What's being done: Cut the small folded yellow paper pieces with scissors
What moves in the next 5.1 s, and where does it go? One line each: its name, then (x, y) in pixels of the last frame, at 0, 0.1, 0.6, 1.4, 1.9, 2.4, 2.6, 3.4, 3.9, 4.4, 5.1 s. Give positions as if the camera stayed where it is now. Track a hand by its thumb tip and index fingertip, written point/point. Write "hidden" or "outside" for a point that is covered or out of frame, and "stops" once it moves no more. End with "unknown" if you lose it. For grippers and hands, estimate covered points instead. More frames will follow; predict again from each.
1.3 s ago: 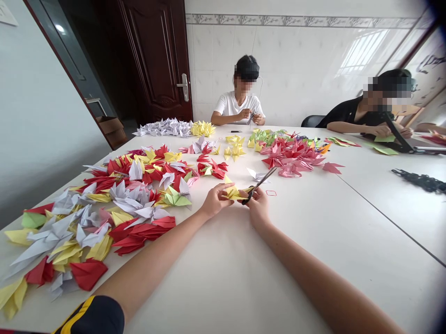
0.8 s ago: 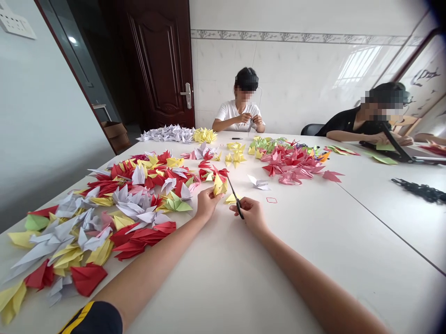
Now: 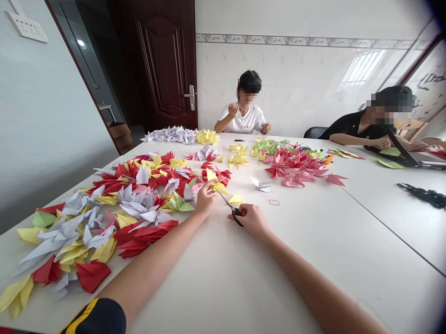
black-handled scissors: (231, 208) (231, 208) (232, 208) (233, 208) (232, 206) (232, 207) (232, 207) (229, 206) (229, 207) (238, 199) (245, 193)
folded yellow paper piece: (219, 187) (219, 187) (214, 186) (214, 182) (212, 181) (212, 181) (211, 181) (202, 184) (209, 183) (221, 169) (235, 158)
left hand: (216, 196)/(218, 180) (217, 194)/(218, 181) (213, 194)/(218, 184) (213, 193)/(219, 181) (215, 190)/(216, 179) (214, 190)/(216, 180) (214, 190)/(215, 180) (203, 179)/(202, 181) (206, 180)/(204, 184) (202, 179)/(206, 181) (217, 188)/(218, 188)
right hand: (229, 216)/(245, 217) (229, 215)/(245, 217) (230, 216)/(246, 218) (227, 217)/(245, 220) (232, 209)/(237, 225) (231, 209)/(238, 223) (230, 211)/(239, 222) (231, 216)/(244, 218) (231, 215)/(244, 218) (237, 208)/(246, 213) (243, 198)/(252, 209)

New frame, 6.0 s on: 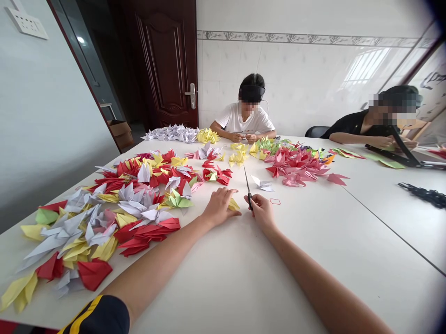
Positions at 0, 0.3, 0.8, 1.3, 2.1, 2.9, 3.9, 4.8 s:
black-handled scissors: (249, 192) (247, 193) (247, 193) (247, 195) (236, 200) (237, 200) (261, 191) (246, 194)
folded yellow paper piece: (234, 205) (231, 206) (232, 201) (233, 203) (225, 193) (220, 188) (230, 196) (230, 204)
left hand: (242, 214)/(239, 194) (235, 209)/(238, 206) (237, 201)/(232, 194) (234, 195)/(230, 184) (230, 192)/(227, 193) (222, 187)/(220, 191) (233, 196)/(234, 197) (236, 196)/(227, 206)
right hand: (245, 195)/(251, 206) (243, 197)/(249, 205) (236, 207)/(242, 205) (237, 208)/(246, 204) (237, 205)/(240, 207) (235, 205)/(240, 212) (251, 198)/(250, 193) (240, 205)/(239, 199)

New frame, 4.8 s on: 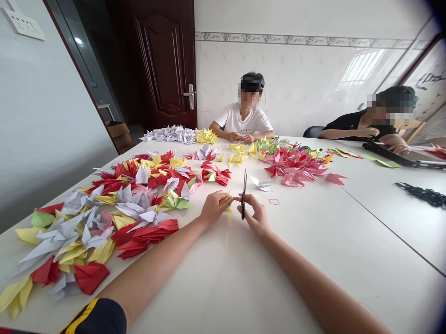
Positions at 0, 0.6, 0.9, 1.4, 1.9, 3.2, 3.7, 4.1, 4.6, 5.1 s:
black-handled scissors: (244, 195) (239, 196) (235, 201) (231, 205) (231, 205) (231, 210) (230, 210) (230, 206) stops
folded yellow paper piece: (228, 205) (221, 193) (219, 194) (216, 193) (215, 192) (208, 180) (208, 180) (208, 182) (213, 185) (213, 184)
left hand: (234, 197)/(225, 207) (225, 192)/(226, 188) (223, 195)/(219, 182) (218, 193)/(217, 182) (217, 193)/(217, 183) (206, 188)/(208, 186) (207, 187)/(208, 186) (208, 185)/(207, 184) (214, 187)/(214, 185) (215, 187)/(213, 185)
right hand: (238, 206)/(238, 200) (239, 206)/(241, 208) (235, 208)/(241, 213) (233, 211)/(241, 215) (234, 211)/(240, 214) (232, 214)/(233, 221) (231, 214)/(235, 221) (230, 215)/(238, 218) stops

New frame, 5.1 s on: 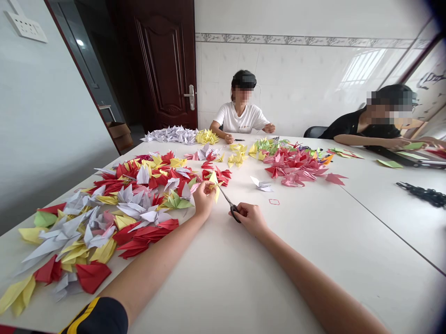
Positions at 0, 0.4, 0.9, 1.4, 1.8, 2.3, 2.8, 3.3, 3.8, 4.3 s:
black-handled scissors: (231, 204) (234, 202) (231, 204) (234, 201) (248, 206) (248, 191) (242, 196) stops
folded yellow paper piece: (213, 185) (213, 184) (207, 182) (213, 176) (238, 187) (237, 159) hidden hidden hidden hidden
left hand: (216, 187)/(214, 186) (214, 187)/(211, 186) (205, 179)/(204, 184) (205, 179)/(207, 182) (206, 180)/(208, 184) (208, 181)/(210, 185) (236, 203)/(235, 207) (194, 197)/(194, 200) (120, 218)/(124, 218) (130, 214)/(128, 214)
right hand: (230, 211)/(241, 218) (233, 208)/(241, 214) (233, 211)/(239, 216) (235, 209)/(241, 213) (249, 209)/(250, 210) (246, 196)/(253, 206) (239, 201)/(249, 211) stops

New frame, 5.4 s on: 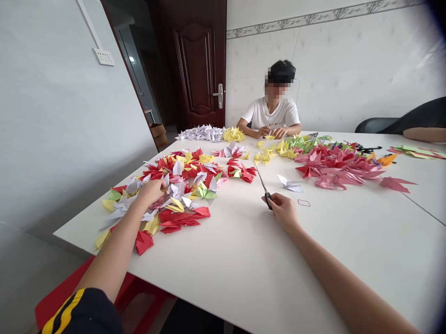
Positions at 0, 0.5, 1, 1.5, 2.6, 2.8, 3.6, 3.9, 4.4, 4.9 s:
black-handled scissors: (266, 191) (266, 191) (275, 187) (273, 189) (269, 189) (264, 192) (254, 198) stops
folded yellow paper piece: hidden (180, 167) (255, 194) (256, 197) (251, 194) (246, 191) (237, 187) stops
left hand: (165, 193)/(167, 190) (180, 165)/(186, 166) (254, 193)/(266, 183) (258, 201)/(258, 186) (258, 200)/(257, 189) (249, 196)/(251, 185) (239, 185)/(239, 177) stops
right hand: (263, 196)/(270, 206) (263, 196)/(270, 206) (265, 195)/(271, 199) (261, 198)/(268, 199) (260, 198)/(266, 199) (261, 198)/(264, 202) (256, 204)/(259, 209) stops

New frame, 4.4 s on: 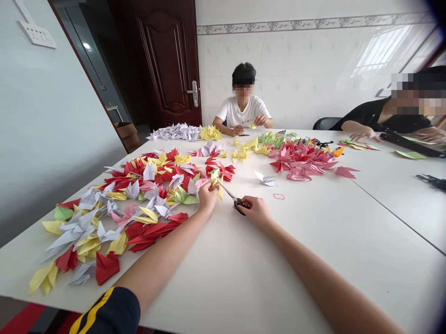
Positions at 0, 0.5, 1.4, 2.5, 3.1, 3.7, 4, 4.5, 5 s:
black-handled scissors: (233, 199) (234, 198) (237, 205) (237, 199) (235, 198) (237, 196) (235, 199) (245, 189) (256, 186)
folded yellow paper piece: (217, 187) (215, 187) (213, 180) (214, 182) (215, 180) (213, 178) (212, 178) (227, 165) (241, 154)
left hand: (219, 186)/(219, 179) (216, 188)/(217, 178) (212, 187)/(217, 176) (213, 182)/(214, 179) (217, 183)/(216, 181) (210, 178)/(212, 181) stops
right hand: (235, 205)/(243, 210) (235, 205)/(241, 210) (237, 209)/(239, 216) (237, 205)/(241, 210) (237, 206)/(241, 210) (237, 203)/(241, 207) (238, 206)/(239, 209) (247, 200)/(246, 199) (249, 190)/(256, 199)

